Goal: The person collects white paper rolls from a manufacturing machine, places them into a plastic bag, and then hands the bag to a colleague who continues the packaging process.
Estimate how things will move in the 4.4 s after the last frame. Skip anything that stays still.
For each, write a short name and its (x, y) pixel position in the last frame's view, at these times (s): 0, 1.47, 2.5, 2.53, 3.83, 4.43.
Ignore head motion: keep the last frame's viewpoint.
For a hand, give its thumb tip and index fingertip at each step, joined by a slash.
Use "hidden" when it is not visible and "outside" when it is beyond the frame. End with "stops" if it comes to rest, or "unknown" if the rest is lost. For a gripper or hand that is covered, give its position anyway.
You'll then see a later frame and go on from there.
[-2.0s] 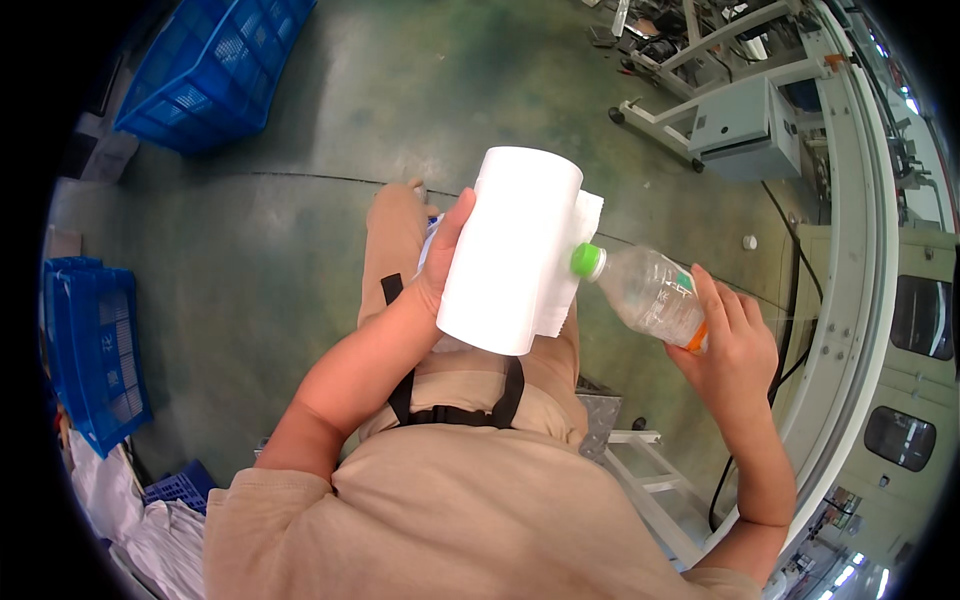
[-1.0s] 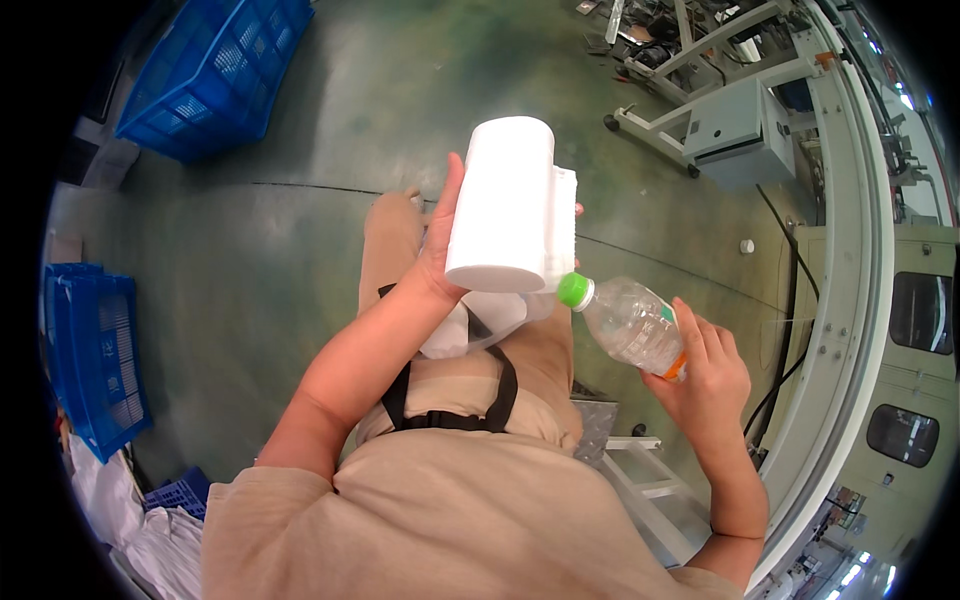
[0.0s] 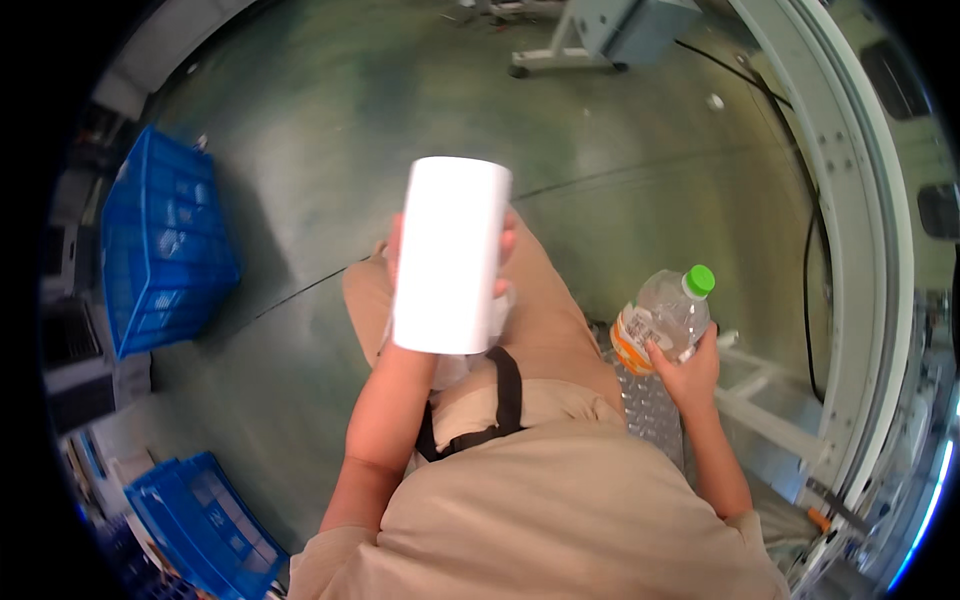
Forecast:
white paper roll: (450, 255) (618, 335) (657, 337) (662, 337) (671, 513) hidden
clear plastic bottle with green cap: (663, 318) (754, 422) (754, 422) (754, 422) (754, 422) hidden
crumpled white tissue scrap: hidden (660, 357) (687, 409) (691, 411) (689, 544) (493, 233)
left hand: (387, 215)/(477, 190) (618, 373)/(646, 287) (626, 343)/(627, 292) (629, 345)/(631, 295) (586, 315)/(573, 302) (472, 228)/(530, 230)
right hand: (647, 344)/(687, 313) (633, 345)/(640, 309) (688, 378)/(708, 330) (692, 378)/(711, 334) (681, 520)/(682, 525) (513, 181)/(488, 195)

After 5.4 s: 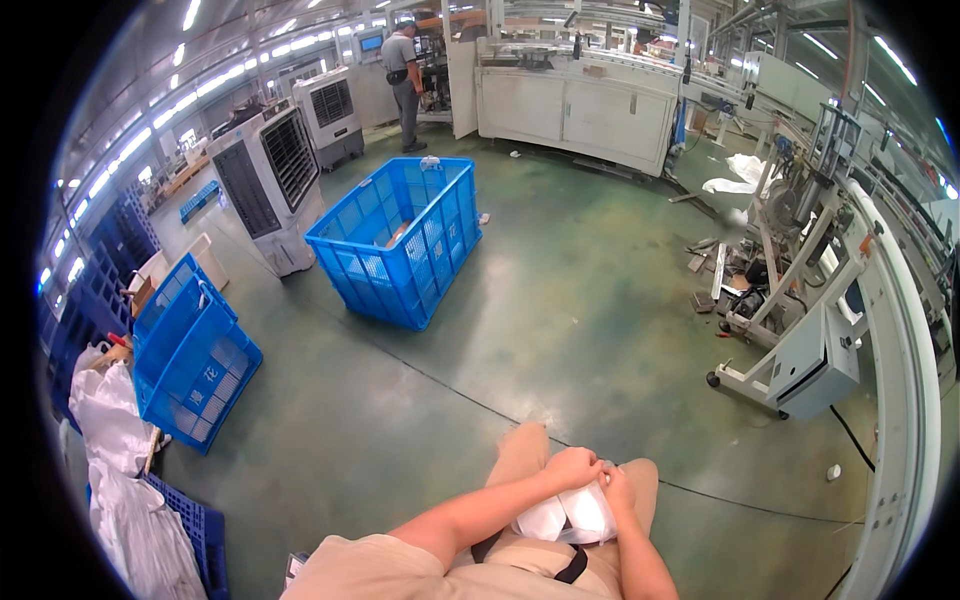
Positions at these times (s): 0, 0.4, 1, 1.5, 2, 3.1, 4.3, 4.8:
left hand: (603, 466)/(591, 471) (598, 454)/(593, 467) (549, 441)/(556, 442) (553, 445)/(556, 445) (539, 438)/(554, 444) stops

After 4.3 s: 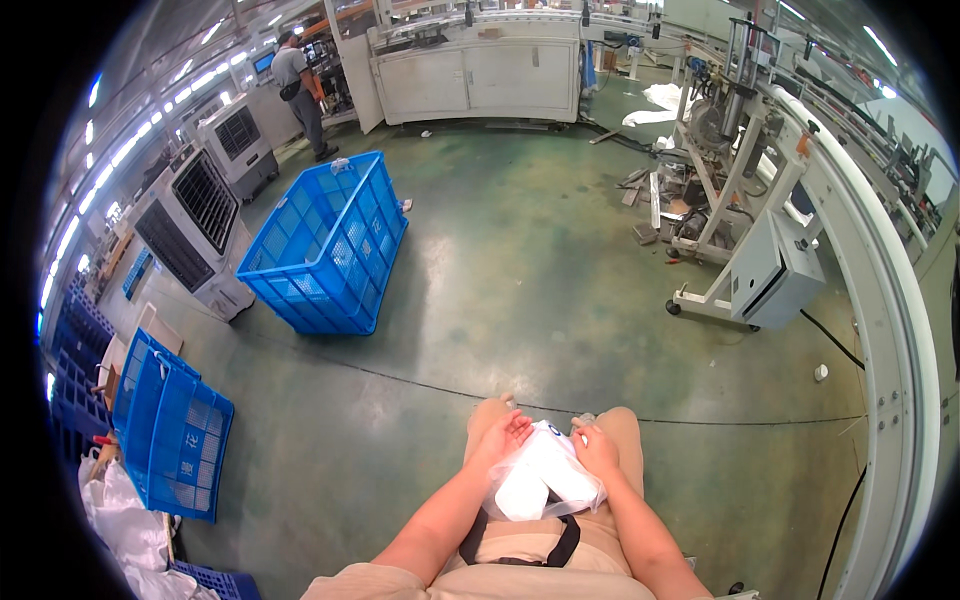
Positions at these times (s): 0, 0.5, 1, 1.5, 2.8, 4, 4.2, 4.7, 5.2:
translucent plastic bag of paper rolls: (542, 474) (540, 474) (546, 474) (555, 473) (546, 460) (401, 242) (348, 243) (250, 200) hidden
crumpled white tissue scrap: (583, 441) (582, 441) (585, 440) hidden hidden (489, 166) (427, 147) (355, 11) hidden
left hand: (511, 414)/(519, 413) (510, 414)/(517, 413) (513, 414)/(520, 413) (525, 412)/(531, 409) (509, 450)/(510, 451) (317, 271)/(324, 282) (267, 290)/(278, 291) unknown
right hand: (576, 437)/(578, 434) (576, 436)/(578, 434) (579, 437)/(579, 436) (583, 435)/(584, 432) (593, 470)/(593, 471) (458, 150)/(478, 155) (396, 135)/(402, 141) (267, 14)/(295, 14) unknown

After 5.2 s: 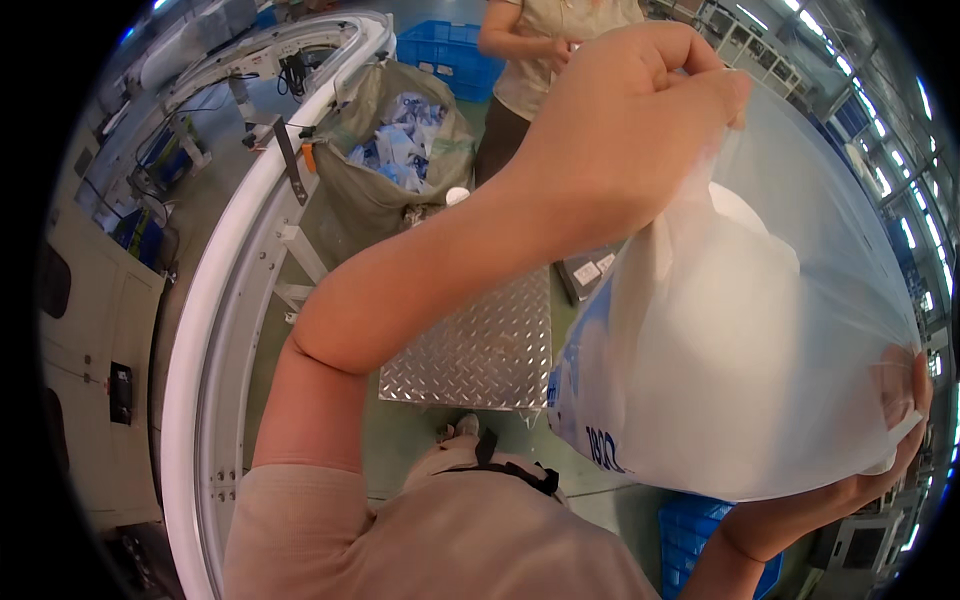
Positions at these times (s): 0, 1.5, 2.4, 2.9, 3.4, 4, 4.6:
translucent plastic bag of paper rolls: (727, 315) (579, 372) (587, 377) (591, 380) stops
crumpled white tissue scrap: (885, 457) (638, 400) (643, 412) (644, 413) stops
left hand: (743, 100)/(726, 127) (525, 331)/(524, 335) (533, 346)/(535, 353) (538, 353)/(541, 362) (533, 354)/(535, 360) (545, 354)/(547, 358) (557, 355)/(561, 361)
right hand: (914, 390)/(900, 398) (625, 364)/(627, 382) (632, 374)/(634, 396) unknown

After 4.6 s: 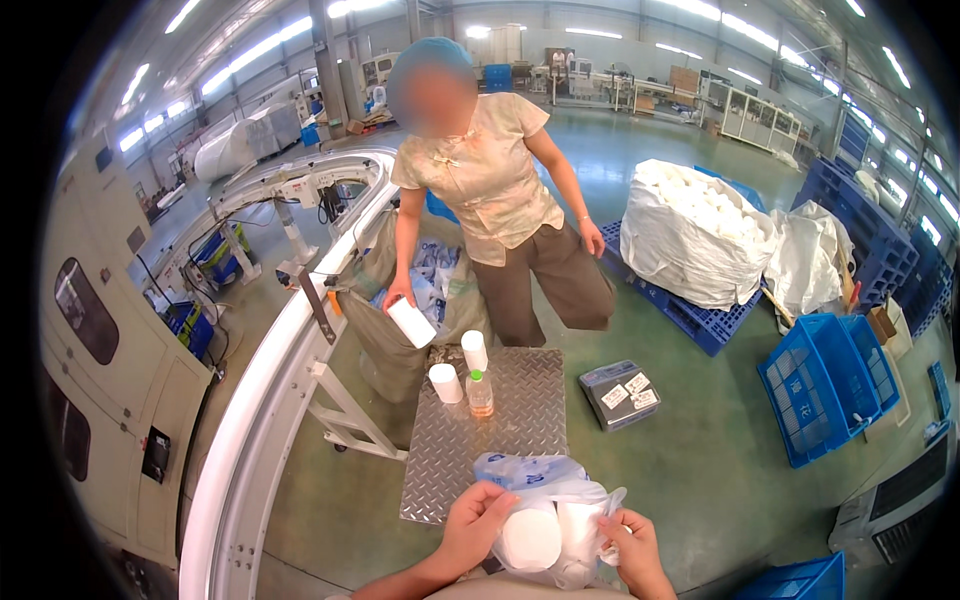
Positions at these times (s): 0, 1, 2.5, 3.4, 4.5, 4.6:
translucent plastic bag of paper rolls: (549, 522) (557, 527) (494, 513) (491, 515) (484, 500) (489, 503)
crumpled white tissue scrap: (609, 552) (634, 560) (590, 578) (594, 578) (586, 533) (589, 535)
left hand: (509, 497)/(515, 502) (514, 491)/(517, 494) (469, 528)/(412, 448) (445, 531)/(390, 445) (446, 524)/(395, 459) (448, 527)/(407, 463)
right hand: (601, 523)/(607, 537) (644, 535)/(642, 544) (593, 552)/(600, 567) (579, 560)/(588, 572) (582, 481)/(575, 494) (591, 481)/(581, 493)

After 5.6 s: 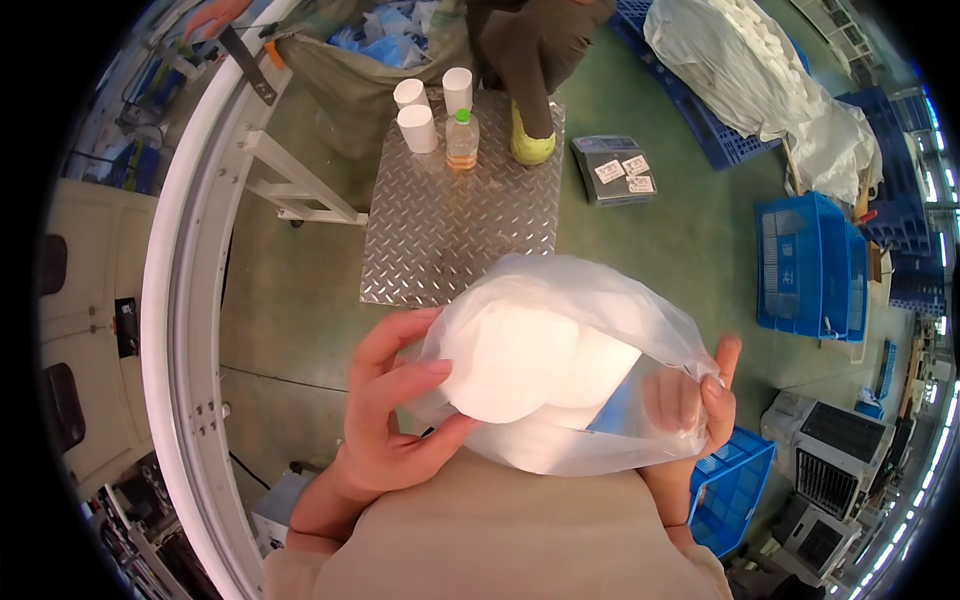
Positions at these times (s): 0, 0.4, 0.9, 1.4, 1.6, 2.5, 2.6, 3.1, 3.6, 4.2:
translucent plastic bag of paper rolls: (561, 364) (546, 349) (520, 344) (513, 337) (522, 341) (536, 367) (533, 364) (526, 346) (544, 352) (570, 380)
crumpled white tissue scrap: hidden hidden (665, 369) (630, 363) (637, 369) (629, 328) (635, 328) (622, 267) (661, 314) (669, 345)
left hand: (471, 410)/(451, 367) (404, 352)/(415, 345) (470, 367)/(426, 292) (483, 324)/(422, 274) (516, 319)/(460, 256) (516, 352)/(495, 259) (516, 343)/(500, 251) (511, 305)/(481, 226) (523, 312)/(501, 246) (550, 366)/(574, 280)
right hand: (714, 382)/(723, 345) (702, 366)/(706, 348) (645, 370)/(645, 356) (585, 375)/(579, 328) (586, 389)/(592, 299) (616, 323)/(615, 317) (614, 313)/(609, 313) (591, 252)/(581, 262) (634, 289)/(618, 299) (631, 342)/(631, 313)

